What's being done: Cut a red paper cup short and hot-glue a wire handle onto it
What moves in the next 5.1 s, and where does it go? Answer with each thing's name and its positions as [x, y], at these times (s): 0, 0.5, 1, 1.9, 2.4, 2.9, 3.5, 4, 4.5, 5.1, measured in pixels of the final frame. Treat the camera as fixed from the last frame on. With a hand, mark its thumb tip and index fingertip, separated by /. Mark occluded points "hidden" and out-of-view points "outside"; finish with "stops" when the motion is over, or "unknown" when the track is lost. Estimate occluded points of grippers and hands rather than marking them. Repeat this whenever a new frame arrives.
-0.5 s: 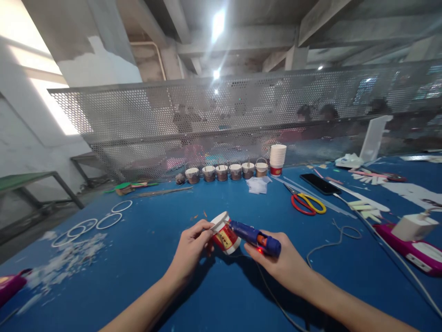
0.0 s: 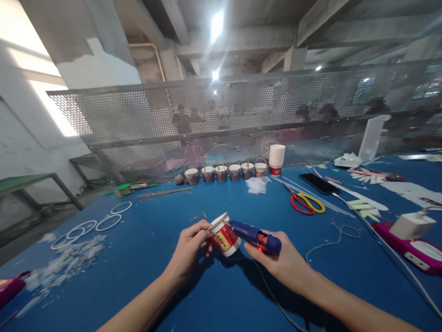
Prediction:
red paper cup: [224, 235] [224, 236] [222, 232] [222, 233] [226, 241] [228, 245] [227, 251] [226, 249] [221, 247] [220, 241]
blue hot glue gun: [258, 237] [258, 230] [257, 219] [262, 218] stops
thin grey cord: [276, 300] [276, 300] [277, 305] [283, 315] [284, 316] [284, 314] [283, 313] [275, 305] [274, 306] [267, 298]
left hand: [211, 233]/[214, 238] [210, 233]/[211, 237] [210, 229]/[211, 231] [221, 234]/[216, 242] [221, 238]/[218, 245] [218, 239]/[216, 245] [215, 240]/[220, 242] [214, 239]/[223, 240] [220, 248]/[224, 254] [213, 241]/[215, 245]
right hand: [246, 243]/[257, 254] [247, 240]/[261, 253] [253, 220]/[258, 226] [228, 234]/[231, 245] [234, 233]/[236, 242] [236, 230]/[238, 240] [237, 230]/[234, 229] [235, 235]/[231, 240] [230, 243]/[225, 248] [239, 230]/[233, 228]

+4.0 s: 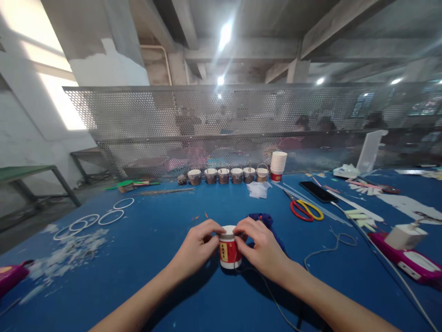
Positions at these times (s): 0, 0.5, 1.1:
red paper cup: [229, 248] [225, 245] [224, 240]
thin grey cord: [276, 302] [274, 303] [268, 295]
left hand: [218, 237]/[226, 240] [223, 247]/[227, 252] [217, 240]/[219, 243]
right hand: [238, 235]/[234, 239] [233, 242]/[228, 247] [242, 230]/[237, 227]

